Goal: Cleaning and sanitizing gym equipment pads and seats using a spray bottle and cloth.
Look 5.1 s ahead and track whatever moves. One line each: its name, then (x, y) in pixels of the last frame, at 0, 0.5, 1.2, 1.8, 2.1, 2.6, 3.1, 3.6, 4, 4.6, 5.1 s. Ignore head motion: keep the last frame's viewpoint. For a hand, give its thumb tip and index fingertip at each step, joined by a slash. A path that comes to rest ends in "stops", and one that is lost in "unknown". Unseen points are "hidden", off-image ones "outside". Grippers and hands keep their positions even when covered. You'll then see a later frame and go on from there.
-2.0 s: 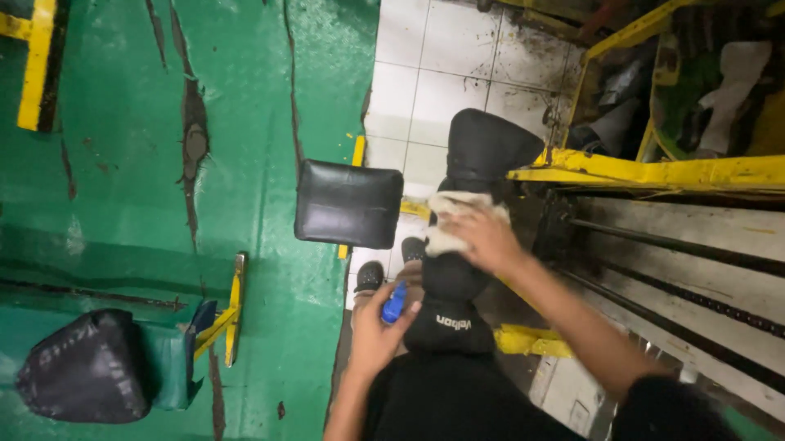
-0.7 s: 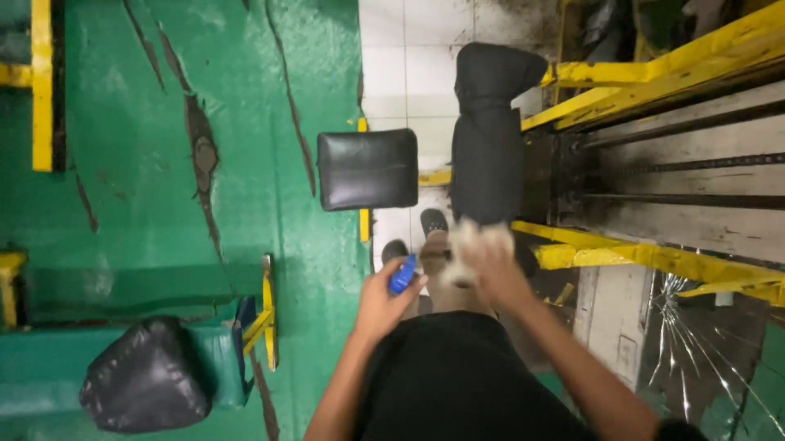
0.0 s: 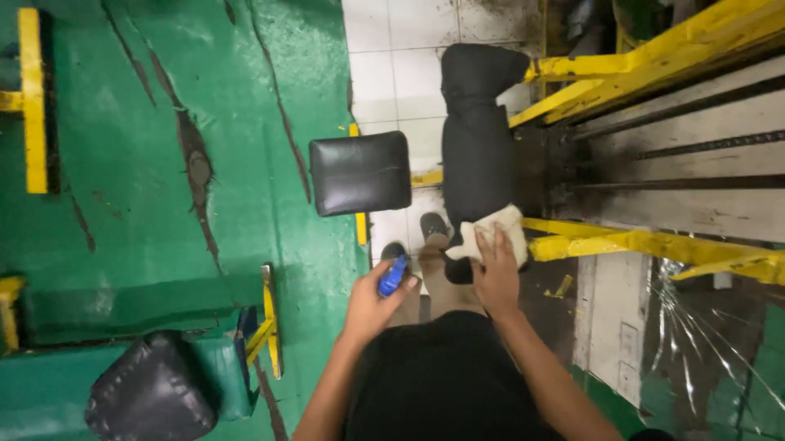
spray bottle with blue nozzle: (392, 277) (394, 256) (449, 189) (454, 193) (441, 209) (382, 274) (399, 279) (390, 268) (410, 241) (449, 198) (422, 230)
off-white cloth: (491, 235) (529, 146) (547, 147) (496, 160) (512, 205) (486, 166) (580, 243) (514, 171) (487, 64) (542, 54) (478, 169)
left hand: (413, 283)/(399, 273) (417, 259)/(406, 248) (472, 186)/(458, 179) (476, 190)/(460, 181) (465, 208)/(453, 199) (406, 273)/(396, 260) (421, 282)/(410, 268) (414, 272)/(400, 263) (434, 237)/(421, 236) (472, 196)/(454, 188) (442, 225)/(421, 221)
right hand: (473, 253)/(482, 225) (532, 151)/(540, 137) (541, 152)/(542, 142) (500, 157)/(489, 161) (513, 209)/(510, 220) (466, 191)/(465, 169) (552, 257)/(563, 248) (494, 204)/(506, 179) (498, 83)/(487, 60) (529, 76)/(532, 55) (473, 212)/(462, 199)

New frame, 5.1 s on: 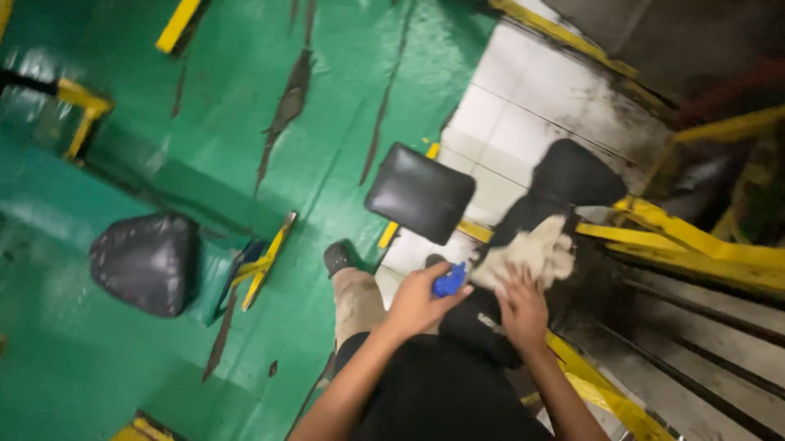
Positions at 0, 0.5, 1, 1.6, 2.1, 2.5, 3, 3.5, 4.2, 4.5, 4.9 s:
spray bottle with blue nozzle: (449, 282) (324, 294) (172, 273) (119, 205) (38, 102) outside outside outside outside outside outside
off-white cloth: (527, 257) (362, 284) (205, 274) (162, 190) (83, 63) (17, 54) outside outside outside outside outside
left hand: (469, 290)/(453, 273) (334, 309)/(333, 264) (183, 279)/(183, 277) (129, 204)/(125, 202) (49, 98)/(35, 85) outside outside outside outside outside outside
right hand: (499, 290)/(497, 273) (381, 285)/(379, 286) (216, 280)/(203, 250) (184, 171)/(175, 159) (127, 52)/(122, 45) (39, 50)/(25, 34) outside outside outside outside outside

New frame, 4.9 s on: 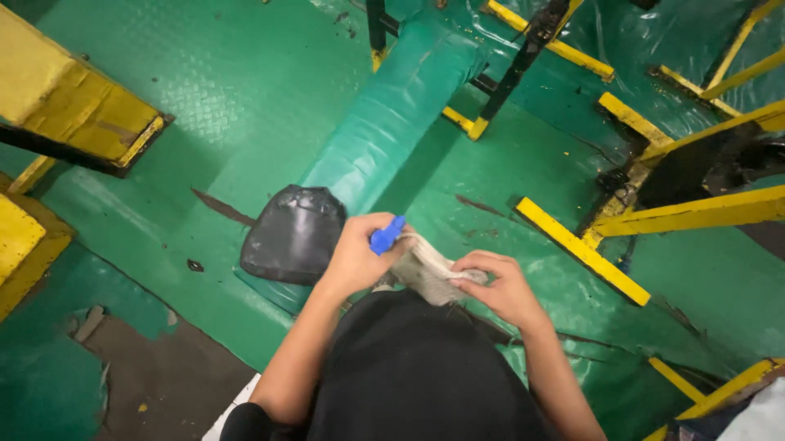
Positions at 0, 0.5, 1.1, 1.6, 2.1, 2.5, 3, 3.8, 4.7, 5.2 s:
spray bottle with blue nozzle: (386, 236) (346, 202) (373, 208) (461, 228) (413, 218) (344, 200) (341, 207) (491, 233) (509, 138) (470, 55)
off-white cloth: (432, 269) (410, 224) (440, 217) (534, 200) (446, 218) (437, 221) (443, 242) (519, 242) (540, 151) (505, 68)
left hand: (413, 242)/(408, 237) (376, 212)/(371, 204) (399, 213)/(395, 205) (475, 237)/(476, 201) (444, 222)/(435, 211) (386, 203)/(384, 189) (380, 216)/(382, 203) (508, 242)/(508, 228) (545, 147)/(538, 139) (503, 73)/(506, 69)
right hand: (457, 282)/(456, 268) (455, 234)/(466, 227) (482, 229)/(493, 219) (498, 224)/(498, 212) (447, 238)/(450, 203) (467, 250)/(471, 245) (487, 255)/(492, 247) (515, 255)/(520, 239) (543, 167)/(554, 141) (513, 89)/(523, 71)

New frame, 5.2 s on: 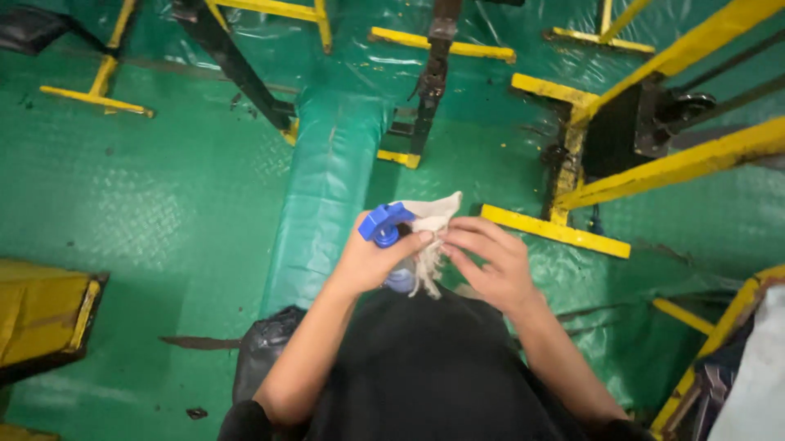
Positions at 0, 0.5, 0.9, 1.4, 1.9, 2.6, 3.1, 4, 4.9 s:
spray bottle with blue nozzle: (388, 230) (400, 224) (432, 240) (487, 283) (466, 260) (367, 214) (368, 217) (451, 233) (513, 290)
off-white cloth: (428, 233) (433, 242) (458, 247) (520, 285) (539, 253) (461, 214) (439, 220) (523, 283) (579, 284)
left hand: (428, 240)/(429, 229) (428, 233)/(427, 221) (468, 248)/(467, 241) (523, 281)/(516, 275) (496, 258)/(496, 249) (407, 199)/(404, 195) (403, 206)/(400, 201) (482, 240)/(472, 235) (554, 304)/(542, 296)
right hand: (445, 251)/(448, 236) (449, 241)/(456, 232) (476, 248)/(483, 237) (538, 296)/(548, 266) (573, 268)/(585, 258) (512, 215)/(524, 207) (481, 232)/(492, 221) (578, 303)/(544, 270) (602, 308)/(598, 254)

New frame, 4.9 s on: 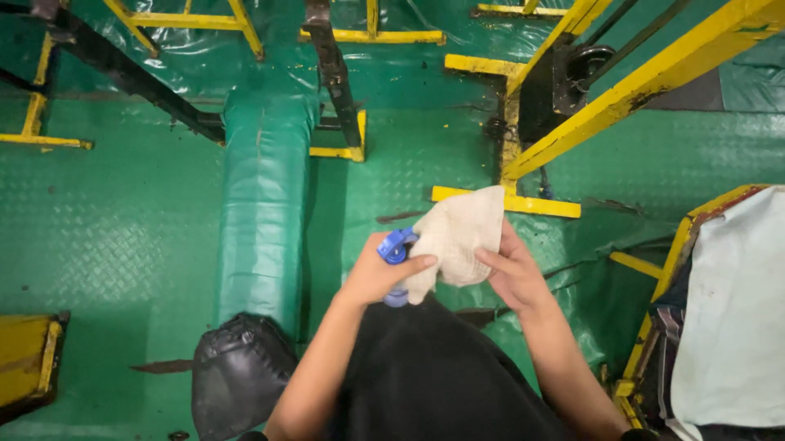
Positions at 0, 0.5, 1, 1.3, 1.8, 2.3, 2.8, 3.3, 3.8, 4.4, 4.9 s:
spray bottle with blue nozzle: (395, 252) (355, 226) (336, 211) (346, 209) (381, 251) (462, 374) (489, 426) (360, 400) outside outside outside
off-white cloth: (460, 236) (444, 220) (412, 219) (416, 231) (449, 275) (524, 397) (496, 365) (466, 414) (365, 415) (308, 412) (293, 415)
left hand: (432, 259)/(425, 254) (386, 250)/(388, 212) (370, 226)/(360, 214) (376, 232)/(372, 219) (417, 260)/(402, 252) (489, 371)/(479, 360) outside/(512, 422) (373, 397)/(370, 382) (237, 434)/(235, 433) outside/(232, 437) outside
right hand: (482, 256)/(483, 207) (462, 228)/(466, 183) (431, 243)/(447, 197) (421, 260)/(460, 218) (479, 298)/(491, 287) (560, 383)/(561, 382) (538, 376)/(508, 358) (467, 384)/(460, 385) (346, 397)/(349, 379) (289, 389)/(315, 362) (271, 391)/(284, 382)

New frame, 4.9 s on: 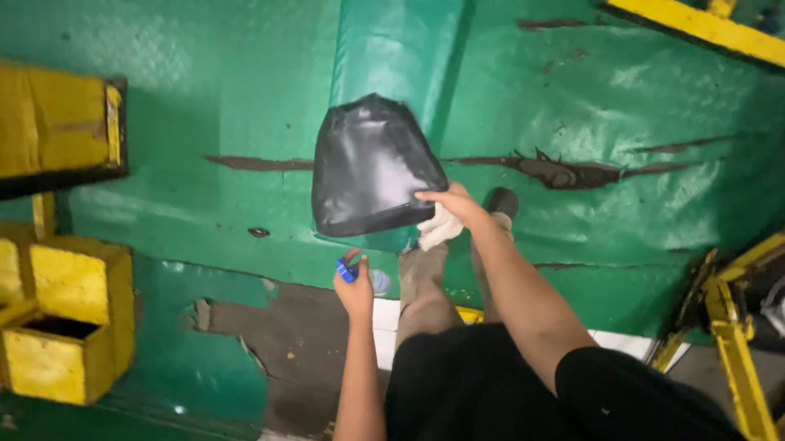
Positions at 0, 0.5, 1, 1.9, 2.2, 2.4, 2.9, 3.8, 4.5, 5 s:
spray bottle with blue nozzle: (352, 273) (369, 233) (535, 210) (773, 285) (734, 331) (705, 388) outside (573, 391) (638, 267) outside
off-white cloth: (439, 227) (567, 315) (610, 407) (580, 411) (521, 390) (489, 389) (455, 389) (450, 389) (579, 379) outside
black trapezoid seat cushion: (374, 168) (538, 236) (668, 305) (755, 414) (683, 427) outside outside outside outside outside
left hand: (366, 257)/(361, 252) (389, 229)/(384, 224) (561, 224)/(544, 217) (770, 318)/(759, 295) (723, 356)/(717, 336) (693, 407)/(688, 391) outside/(611, 440) (566, 396)/(590, 388) (630, 286)/(641, 279) outside
right hand: (421, 196)/(424, 191) (577, 271)/(566, 263) (666, 380)/(639, 360) (634, 428)/(604, 398) (564, 417)/(530, 387) (528, 422)/(494, 390) (475, 415)/(458, 385) (484, 399)/(457, 387) (602, 360)/(588, 375) outside

